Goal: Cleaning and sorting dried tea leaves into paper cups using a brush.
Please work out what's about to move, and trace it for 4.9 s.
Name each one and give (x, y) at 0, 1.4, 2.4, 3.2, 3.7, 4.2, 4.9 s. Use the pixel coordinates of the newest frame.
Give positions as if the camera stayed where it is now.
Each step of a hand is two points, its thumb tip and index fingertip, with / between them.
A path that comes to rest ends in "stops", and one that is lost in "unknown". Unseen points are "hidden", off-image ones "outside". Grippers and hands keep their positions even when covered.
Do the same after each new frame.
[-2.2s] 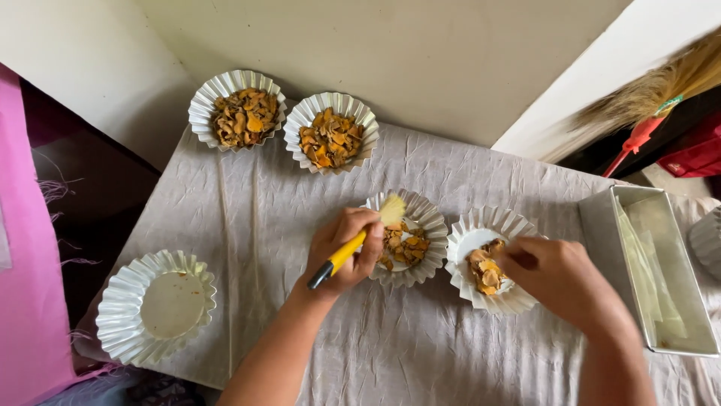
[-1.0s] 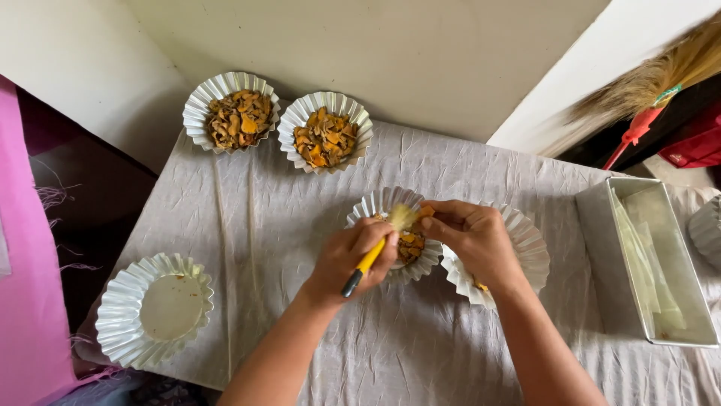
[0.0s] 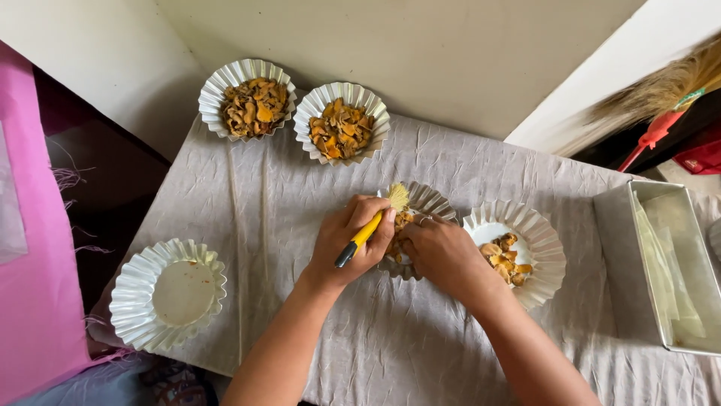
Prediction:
yellow-handled brush: (370, 229) (368, 231) (356, 234) (352, 219) (355, 221) (362, 232) (356, 222)
left hand: (393, 213)/(390, 209) (392, 214)/(390, 210) (388, 221)/(389, 217) (376, 204)/(373, 198) (381, 205)/(380, 203) (392, 220)/(393, 217) (379, 209)/(377, 200)
right hand: (411, 251)/(414, 246) (430, 242)/(428, 232) (443, 212)/(433, 207) (410, 230)/(414, 216) (416, 227)/(412, 216) (420, 229)/(419, 215) (499, 247)/(487, 243)

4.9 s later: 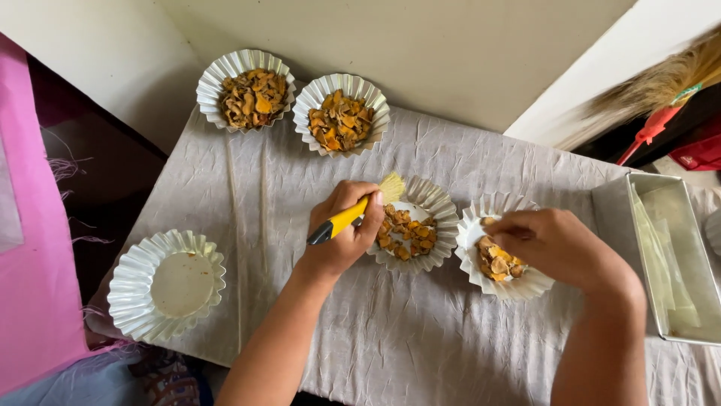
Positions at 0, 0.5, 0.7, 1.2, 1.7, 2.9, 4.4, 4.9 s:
yellow-handled brush: (355, 212) (353, 212) (356, 212) (358, 213) (384, 225) (350, 207) (357, 195) (376, 202)
left hand: (378, 198)/(376, 190) (377, 195)/(375, 190) (380, 197)/(377, 192) (384, 200)/(378, 193) (399, 215)/(400, 212) (371, 191)/(370, 187) (372, 181)/(373, 205) (394, 194)/(397, 212)
right hand: (497, 237)/(485, 234) (390, 239)/(383, 226) (387, 238)/(387, 230) (381, 237)/(386, 231) (434, 196)/(430, 201) (386, 223)/(389, 216) (473, 278)/(486, 258) (512, 299)/(521, 285)

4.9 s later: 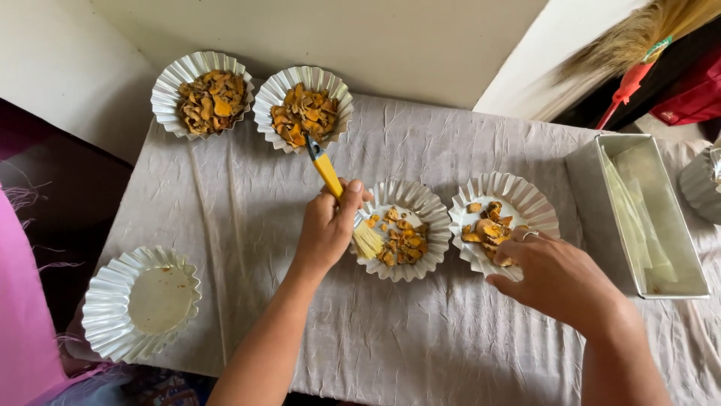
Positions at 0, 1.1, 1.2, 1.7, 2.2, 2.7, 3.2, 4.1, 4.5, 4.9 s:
yellow-handled brush: (341, 195) (330, 220) (356, 232) (335, 219) (336, 213) (338, 214) (343, 223) (336, 217) (338, 219) (337, 230)
pinch of dried orange pieces: hidden (408, 214) (422, 212) (424, 206) hidden hidden hidden hidden hidden hidden
left hand: (356, 186)/(365, 203) (358, 207)/(363, 204) (384, 221)/(381, 212) (369, 208)/(367, 207) (364, 199)/(360, 198) (366, 199)/(360, 197) (372, 213)/(373, 209) (364, 207)/(363, 202) (367, 204)/(362, 203) (372, 214)/(371, 211)
right hand: (490, 278)/(499, 263) (410, 219)/(407, 215) (414, 213)/(411, 211) (435, 213)/(434, 202) (434, 236)/(429, 223) (398, 231)/(400, 221) (418, 208)/(413, 201) (454, 230)/(449, 221) (417, 245)/(413, 241) (415, 211)/(408, 204)

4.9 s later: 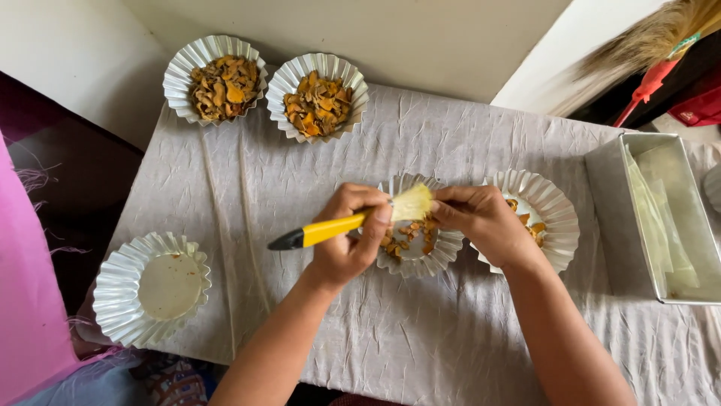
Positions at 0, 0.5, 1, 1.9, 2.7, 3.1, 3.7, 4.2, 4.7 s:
yellow-handled brush: (350, 223) (361, 220) (342, 206) (341, 202) (361, 218) (366, 207) (344, 197) (348, 200) (358, 225)
pinch of dried orange pieces: (431, 205) (435, 202) (505, 212) hidden hidden hidden hidden hidden hidden
left hand: (387, 208)/(385, 205) (394, 211)/(392, 208) (372, 194)/(370, 190) (373, 188)/(369, 186) (391, 207)/(388, 209) (387, 201)/(381, 209) (371, 185)/(367, 195) (376, 189)/(371, 199) (387, 211)/(388, 208)
right hand: (429, 206)/(422, 199) (443, 197)/(435, 191) (479, 216)/(483, 207) (413, 226)/(415, 221) (430, 211)/(429, 205) (466, 225)/(462, 219) (399, 250)/(397, 218) (406, 236)/(400, 225) (435, 208)/(427, 203)

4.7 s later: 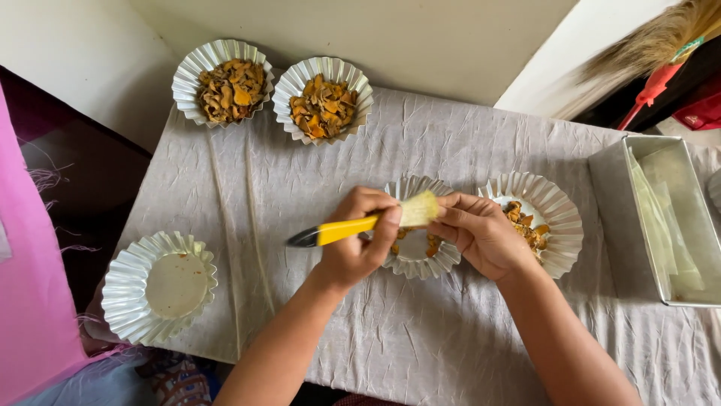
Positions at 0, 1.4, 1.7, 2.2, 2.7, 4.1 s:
yellow-handled brush: (364, 224) (342, 203) (341, 209) (344, 206) (328, 200) (370, 211)
left hand: (393, 210)/(393, 207) (371, 187)/(367, 188) (375, 193)/(373, 194) (370, 193)/(367, 190) (357, 184)/(353, 185) (400, 218)/(397, 215)
right hand: (440, 209)/(432, 203) (380, 232)/(386, 224) (400, 216)/(406, 208) (493, 225)/(491, 223) (399, 236)/(392, 217) (490, 216)/(493, 216)

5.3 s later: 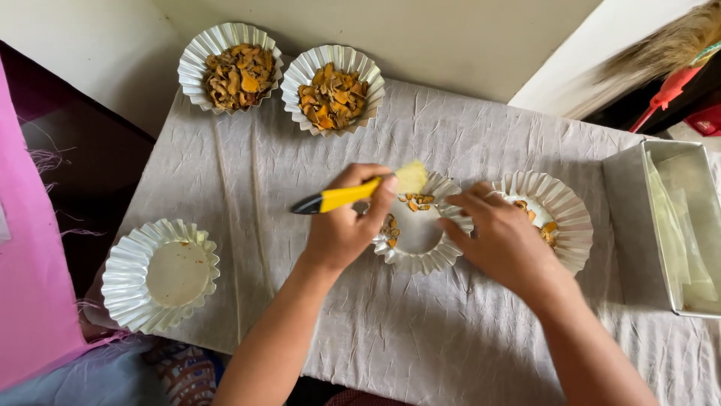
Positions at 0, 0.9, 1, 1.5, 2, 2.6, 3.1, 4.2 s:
yellow-handled brush: (359, 192) (339, 176) (338, 175) (340, 186) (354, 193) (409, 209) (346, 171) (332, 166)
pinch of dried orange pieces: hidden hidden hidden (423, 204) (444, 195) hidden hidden hidden
left hand: (402, 187)/(398, 176) (359, 161)/(362, 159) (359, 162)/(362, 159) (372, 176)/(374, 168) (390, 188)/(390, 182) (426, 210)/(419, 209) (370, 163)/(373, 168) (357, 154)/(359, 158)
right hand: (442, 225)/(445, 202) (375, 234)/(376, 219) (379, 232)/(380, 227) (426, 209)/(427, 198) (452, 199)/(451, 189) (523, 215)/(517, 204) (402, 240)/(404, 215) (392, 225)/(389, 215)

